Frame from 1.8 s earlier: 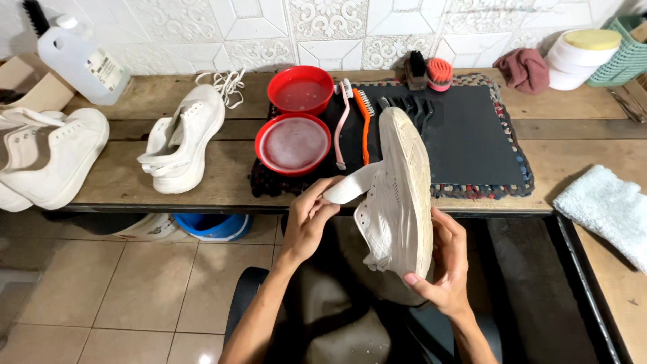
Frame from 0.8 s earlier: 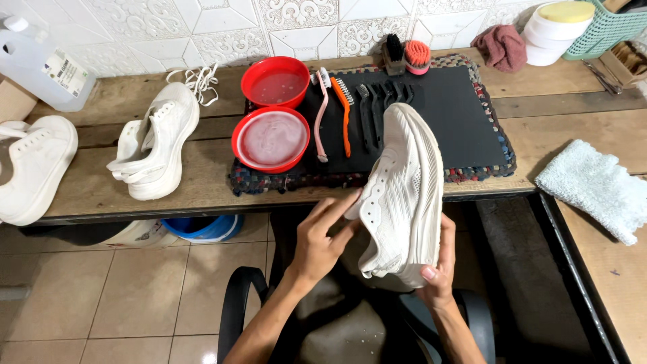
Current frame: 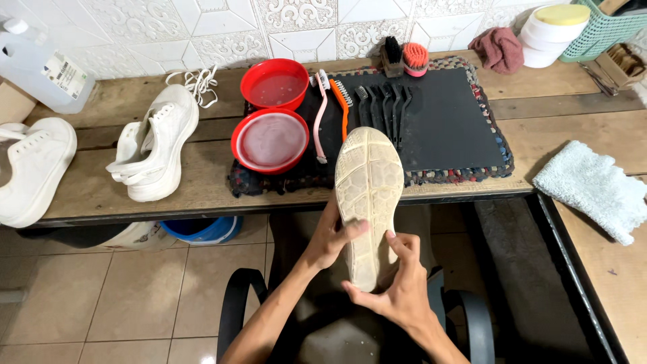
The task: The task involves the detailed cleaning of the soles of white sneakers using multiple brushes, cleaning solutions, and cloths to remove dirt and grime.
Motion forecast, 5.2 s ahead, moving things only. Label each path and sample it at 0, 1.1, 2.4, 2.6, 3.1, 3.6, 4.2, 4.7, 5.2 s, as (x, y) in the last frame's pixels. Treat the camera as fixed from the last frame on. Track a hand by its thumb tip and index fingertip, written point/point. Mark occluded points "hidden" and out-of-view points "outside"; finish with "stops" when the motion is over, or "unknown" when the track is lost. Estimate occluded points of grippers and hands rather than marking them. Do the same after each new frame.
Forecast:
white sneaker with beige sole: (368, 205) (356, 214) (354, 205) (353, 204) (350, 206) (352, 208) (358, 211) (389, 218) (398, 226)
thin black detailing brush: (403, 114) (403, 114) (367, 63) (316, 67) (278, 73) (274, 109) (353, 96) (437, 162) (447, 149)
left hand: (367, 224)/(365, 185) (350, 190)/(355, 161) (347, 191)/(355, 166) (347, 194)/(354, 164) (342, 193)/(350, 170) (343, 190)/(353, 162) (352, 186)/(355, 155) (380, 208)/(382, 169) (391, 222)/(393, 180)
right hand: (345, 289)/(392, 235) (389, 179)/(389, 187) (386, 69)/(389, 66) (328, 60)/(330, 59) (290, 68)/(294, 67) (291, 103)/(294, 101) (384, 95)/(369, 92) (427, 142)/(451, 157) (437, 136)/(453, 151)

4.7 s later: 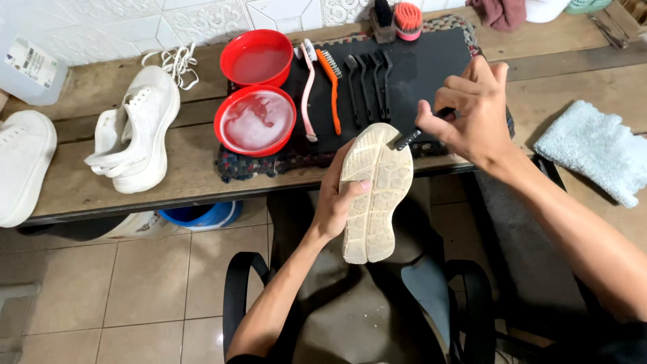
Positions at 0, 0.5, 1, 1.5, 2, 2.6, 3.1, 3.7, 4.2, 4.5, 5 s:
white sneaker with beige sole: (375, 192) (385, 200) (388, 202) (379, 202) (376, 206) (372, 208) (372, 208) (371, 204) (371, 203) (369, 203) (365, 210)
thin black detailing brush: (423, 129) (430, 116) (419, 133) (415, 136) (408, 136) (389, 162) (383, 158) (395, 134) stops
left hand: (365, 183)/(366, 142) (377, 197)/(378, 152) (391, 205)/(379, 155) (386, 205)/(366, 154) (385, 205)/(364, 156) (383, 198)/(362, 151) (380, 200)/(361, 153) (378, 200)/(361, 155) (379, 200)/(362, 154) (374, 197)/(357, 152) (365, 201)/(357, 154)
right hand: (412, 109)/(439, 123) (422, 102)/(440, 117) (418, 113)/(431, 133) (412, 121)/(425, 144) (402, 123)/(417, 145) (386, 129)/(402, 156) (381, 126)/(398, 151) (386, 123)/(404, 147) (386, 118)/(401, 144) (383, 119)/(400, 145) (384, 114)/(403, 138)

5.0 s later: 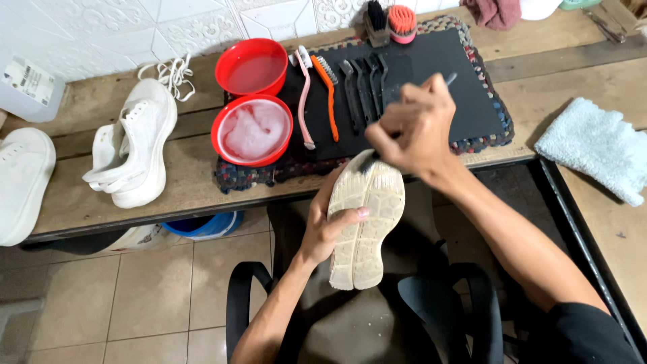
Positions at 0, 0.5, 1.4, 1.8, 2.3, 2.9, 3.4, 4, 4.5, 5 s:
white sneaker with beige sole: (365, 218) (361, 220) (360, 207) (362, 208) (360, 205) (360, 201) (359, 201) (355, 200) (338, 198) (328, 199)
thin black detailing brush: (392, 140) (389, 152) (389, 116) (390, 122) (387, 130) (389, 121) (384, 120) (360, 81) (262, 54) (257, 52)
left hand: (364, 210)/(355, 162) (363, 211)/(352, 157) (358, 200)/(351, 155) (362, 196)/(354, 150) (361, 195)/(350, 148) (360, 195)/(349, 150) (360, 196)/(350, 149) (354, 192)/(347, 149) (337, 186)/(334, 149) (328, 187)/(327, 148)
right hand: (381, 121)/(401, 145) (374, 123)/(396, 150) (380, 105)/(397, 127) (382, 99)/(403, 123) (377, 107)/(398, 131) (377, 109)/(393, 131) (372, 106)/(389, 128) (349, 51)/(373, 75) (268, 44)/(260, 43) (268, 48)/(266, 44)

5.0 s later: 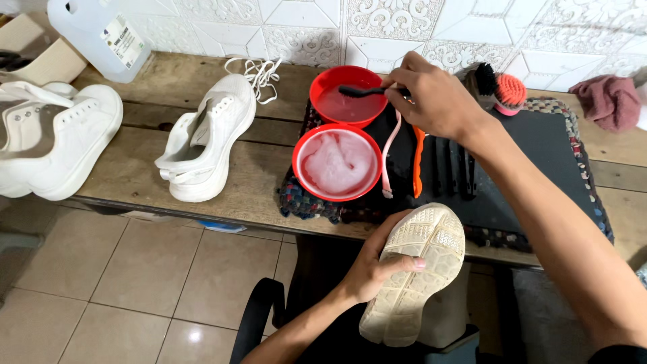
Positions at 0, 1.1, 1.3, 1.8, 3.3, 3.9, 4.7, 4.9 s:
white sneaker with beige sole: (412, 273) (414, 275) (415, 273) (431, 278) (443, 283) (447, 286) (441, 282) (444, 282)
thin black detailing brush: (374, 91) (391, 150) (424, 133) (474, 227) (482, 228) (476, 241) (479, 234) (481, 233)
left hand: (420, 263)/(422, 214) (420, 262)/(418, 206) (423, 263)/(418, 210) (441, 268)/(434, 217) (461, 278)/(437, 218) (464, 281)/(446, 218) (462, 273)/(437, 215) (461, 271)/(435, 212)
right hand: (389, 91)/(385, 85) (413, 159)/(406, 147) (456, 144)/(440, 135) (467, 228)/(472, 202) (462, 226)/(488, 233) (464, 225)/(490, 228) (475, 233)/(501, 253) (469, 231)/(497, 255)

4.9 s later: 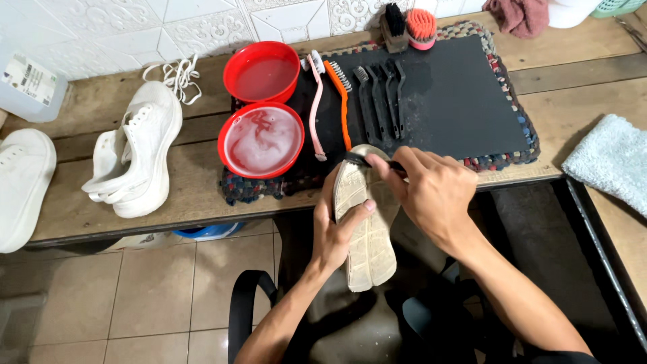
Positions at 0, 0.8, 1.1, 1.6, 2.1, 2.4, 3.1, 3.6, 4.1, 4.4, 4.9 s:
white sneaker with beige sole: (366, 218) (371, 226) (371, 222) (381, 231) (371, 228) (372, 232) (385, 232) (390, 220) (398, 220) (402, 244) (383, 240)
thin black detailing brush: (384, 165) (380, 182) (384, 169) (393, 163) (405, 136) (443, 61) (444, 90) stops
maroon cloth: (519, 16) (519, 16) (519, 16) (519, 16) (519, 16) (519, 16) (517, 1) (509, 8) (552, 6) (393, 183) (374, 175)
left hand: (373, 204)/(348, 158) (380, 210)/(358, 163) (378, 210)/(354, 163) (389, 223)/(369, 171) (375, 215)/(354, 168) (371, 211)/(353, 166) (387, 215)/(372, 174) (394, 198)/(381, 168) (407, 204)/(388, 171) (417, 227)/(398, 187) (398, 244)/(377, 184)
right hand: (375, 166)/(406, 181) (387, 151)/(410, 175) (391, 144)/(411, 170) (400, 137)/(421, 170) (408, 125)/(423, 147) (454, 85)/(455, 76) (516, 19)/outside (506, 17)/outside outside/(557, 17) (402, 201)/(395, 172) (393, 203)/(389, 168)

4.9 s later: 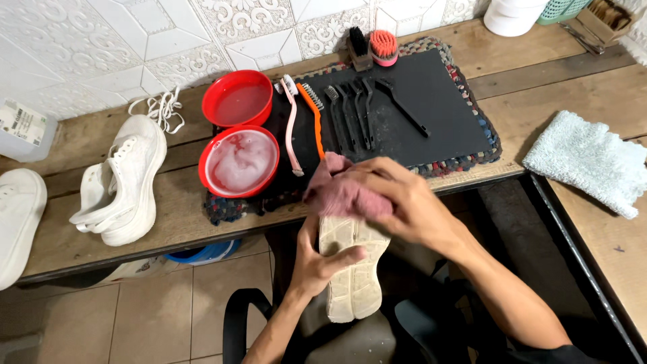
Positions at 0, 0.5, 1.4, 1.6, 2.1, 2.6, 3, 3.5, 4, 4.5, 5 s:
white sneaker with beige sole: (353, 251) (324, 227) (347, 246) (345, 245) (350, 249) (346, 243) (343, 243) (347, 244) (332, 246) (334, 245) (319, 240)
maroon cloth: (344, 190) (329, 254) (338, 181) (382, 146) (363, 162) (463, 68) (484, 73) (463, 107) stops
orange long-handled brush: (316, 120) (316, 120) (316, 120) (316, 120) (316, 120) (316, 120) (316, 120) (316, 120) (316, 120) (316, 120) (260, 65)
left hand: (365, 253)/(345, 198) (277, 207)/(300, 173) (314, 231)/(332, 192) (310, 232)/(330, 194) (320, 233)/(335, 196) (336, 235)/(337, 200) (332, 222)/(336, 194) (337, 219)/(342, 191) (326, 221)/(325, 187) (325, 222)/(327, 189) (311, 218)/(319, 198)
right hand: (359, 215)/(354, 183) (349, 276)/(333, 264) (348, 201)/(356, 193) (379, 159)/(390, 177) (356, 188)/(361, 174) (460, 69)/(469, 60) (488, 57)/(503, 60) (403, 117)/(415, 97) (403, 102)/(419, 89) (307, 138)/(321, 138) (291, 74)/(299, 75)

